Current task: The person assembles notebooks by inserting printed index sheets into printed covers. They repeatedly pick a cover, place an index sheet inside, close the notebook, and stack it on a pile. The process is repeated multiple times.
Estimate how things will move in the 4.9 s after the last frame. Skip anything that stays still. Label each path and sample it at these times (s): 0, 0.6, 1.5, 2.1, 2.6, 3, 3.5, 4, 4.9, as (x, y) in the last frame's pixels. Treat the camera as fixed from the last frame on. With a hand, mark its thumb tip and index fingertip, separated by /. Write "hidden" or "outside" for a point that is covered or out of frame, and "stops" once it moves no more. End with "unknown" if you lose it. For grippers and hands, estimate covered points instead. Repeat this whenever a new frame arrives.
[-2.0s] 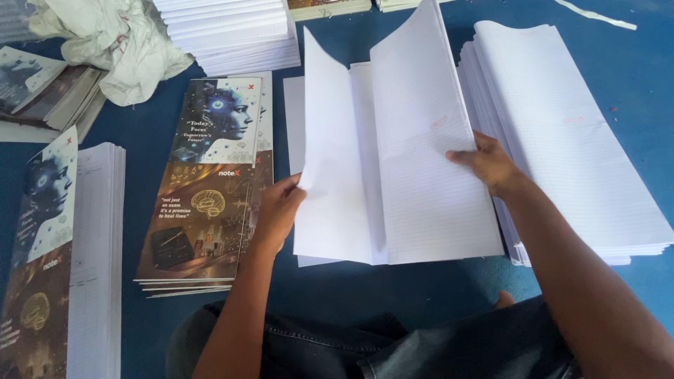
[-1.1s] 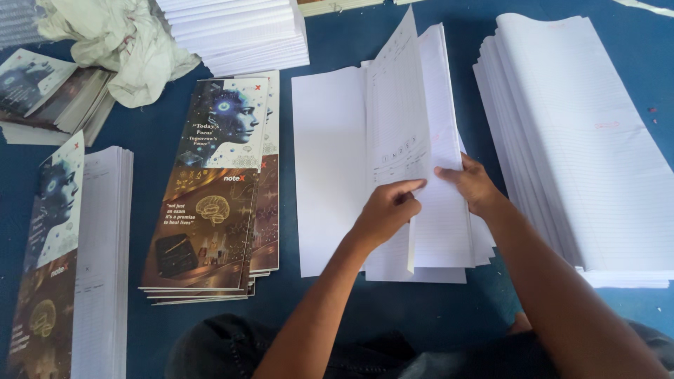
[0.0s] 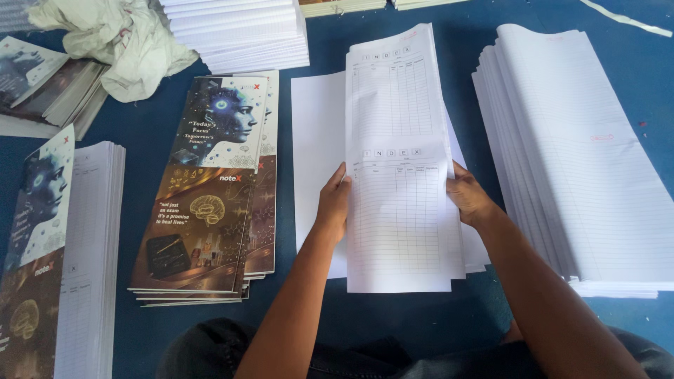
printed index sheet: (398, 160) (398, 158) (400, 157) (400, 158) (400, 157) (401, 161) (401, 181) (400, 182) (397, 188)
left hand: (348, 179)/(347, 167) (349, 177)/(344, 165) (350, 173)/(345, 159) (352, 173)/(359, 165) (351, 170)/(361, 173) (363, 175)/(368, 178) (367, 189)/(370, 191) (364, 186)/(368, 192) (366, 197)/(368, 198)
right hand: (432, 176)/(429, 160) (423, 173)/(423, 159) (424, 173)/(423, 170) (422, 172)/(423, 167) (422, 172)/(422, 165) (423, 172)/(422, 164) (421, 184)/(427, 177) (458, 157)/(437, 171) (415, 205)/(422, 203)

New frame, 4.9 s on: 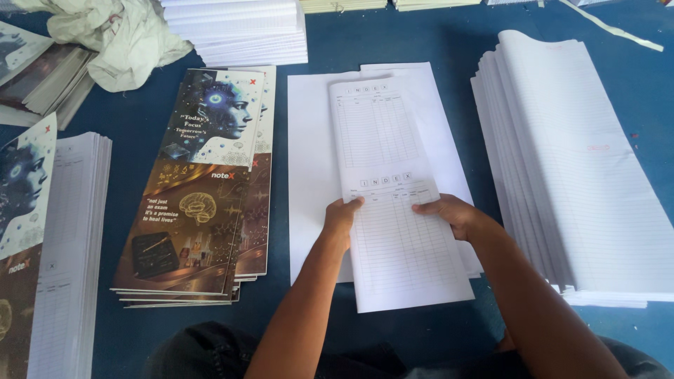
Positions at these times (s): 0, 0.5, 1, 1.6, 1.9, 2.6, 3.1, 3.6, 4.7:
printed index sheet: (393, 189) (401, 175) (410, 184) (407, 187) (406, 187) (407, 191) (408, 191) (411, 185) (421, 173)
printed noteX notebook cover: (200, 174) (200, 174) (200, 174) (210, 172) (221, 171) (233, 172) (233, 168) (271, 166) (353, 177)
left hand: (362, 198)/(364, 199) (359, 189)/(363, 193) (276, 193)/(277, 197) (265, 221)/(227, 197) (275, 228)/(238, 197) (279, 220)/(280, 203) (284, 220)/(273, 185) (325, 216)/(312, 180) (400, 221)/(401, 192)
right hand: (411, 207)/(417, 206) (417, 197)/(424, 179) (425, 212)/(432, 201) (422, 214)/(428, 203) (422, 215)/(428, 205) (423, 215)/(429, 206) (424, 215)/(432, 207) (429, 207)/(438, 190) (422, 198)/(423, 187)

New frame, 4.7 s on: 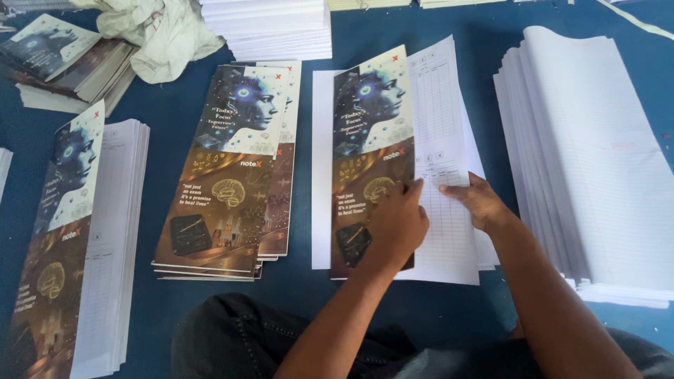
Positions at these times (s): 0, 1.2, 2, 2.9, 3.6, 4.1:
printed noteX notebook cover: (373, 163) (399, 172) (397, 172) (396, 173) (403, 165) (404, 159)
left hand: (418, 208)/(419, 180) (349, 203)/(340, 186) (351, 202)/(351, 186) (353, 204)/(352, 186) (357, 195)/(352, 179) (355, 188)/(354, 170)
right hand: (440, 188)/(442, 178) (440, 194)/(435, 182) (436, 198)/(430, 185) (433, 200)/(428, 189) (448, 192)/(446, 190) (443, 191)/(439, 186)

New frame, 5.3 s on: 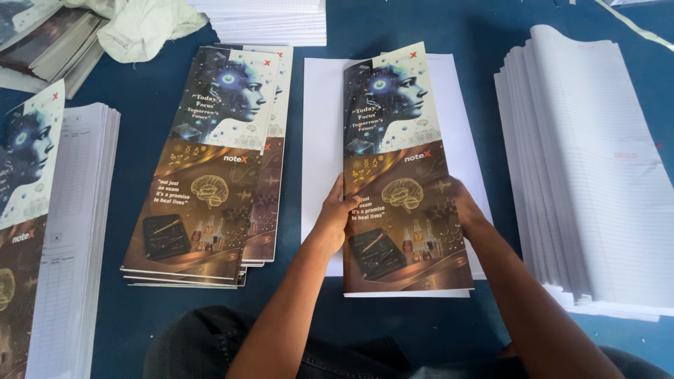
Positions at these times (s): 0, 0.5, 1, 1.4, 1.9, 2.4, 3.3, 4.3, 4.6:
printed noteX notebook cover: (396, 166) (396, 169) (396, 174) (383, 170) (295, 156) (150, 145) (17, 216) (73, 226) (73, 228)
left hand: (360, 199)/(348, 170) (358, 198)/(343, 176) (359, 202)/(358, 181) (344, 193)/(346, 175) (240, 184)/(246, 162) (60, 194)/(71, 171) outside outside/(2, 255) outside
right hand: (427, 198)/(426, 187) (426, 181)/(426, 188) (425, 194)/(430, 192) (415, 188)/(416, 185) (341, 165)/(338, 169) (194, 167)/(194, 171) (42, 247)/(43, 236) (100, 254)/(107, 249) (98, 257)/(106, 255)

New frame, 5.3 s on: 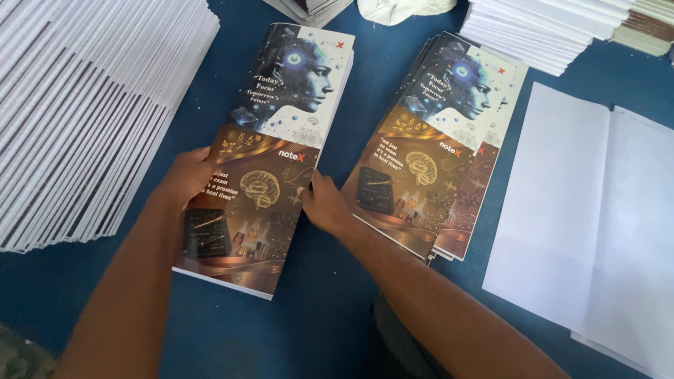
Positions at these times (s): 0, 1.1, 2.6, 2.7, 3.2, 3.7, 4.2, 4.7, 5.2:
printed noteX notebook cover: (268, 149) (275, 150) (239, 134) stops
left hand: (220, 168)/(220, 149) (240, 166)/(234, 136) (478, 188)/(481, 193) (486, 206)/(489, 208) (483, 232)/(471, 219) (510, 242)/(494, 247) (514, 244)/(500, 253) (522, 249)/(495, 253) (510, 239)/(484, 217)
right hand: (300, 188)/(310, 182) (292, 181)/(299, 157) (574, 252)/(581, 227) (580, 269)/(589, 245) (583, 302)/(598, 276) (579, 306)/(595, 279) (577, 306)/(595, 279) (581, 306)/(598, 279) (593, 300)/(606, 273)

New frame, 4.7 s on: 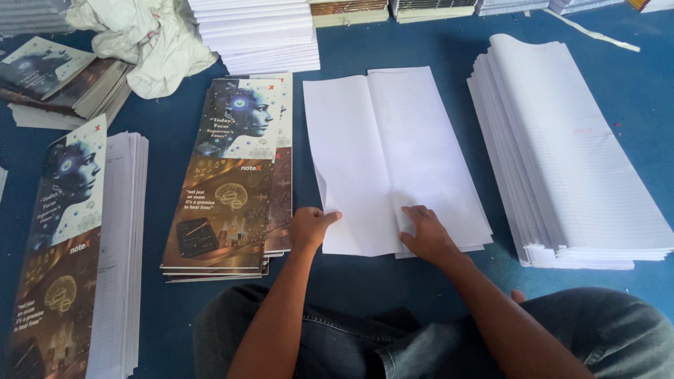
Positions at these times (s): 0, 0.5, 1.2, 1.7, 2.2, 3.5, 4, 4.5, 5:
folded bundle of lined paper: (571, 137) (571, 137) (571, 137) (560, 136) (552, 134) (535, 138) (522, 142) (522, 138) (484, 130)
left hand: (340, 215)/(323, 229) (329, 212)/(307, 204) (325, 208)/(320, 208) (348, 236)/(346, 234) (346, 234)/(344, 230) (487, 187)/(491, 194) (478, 187)/(472, 181) (468, 199)/(462, 192) (420, 207)/(418, 209)
right hand: (403, 235)/(407, 207) (403, 226)/(405, 200) (515, 170)/(529, 135) (529, 192)/(546, 163) (508, 179)/(524, 165) (534, 161)/(570, 169) (544, 160)/(561, 177) (543, 155)/(551, 152) (506, 149)/(506, 136)

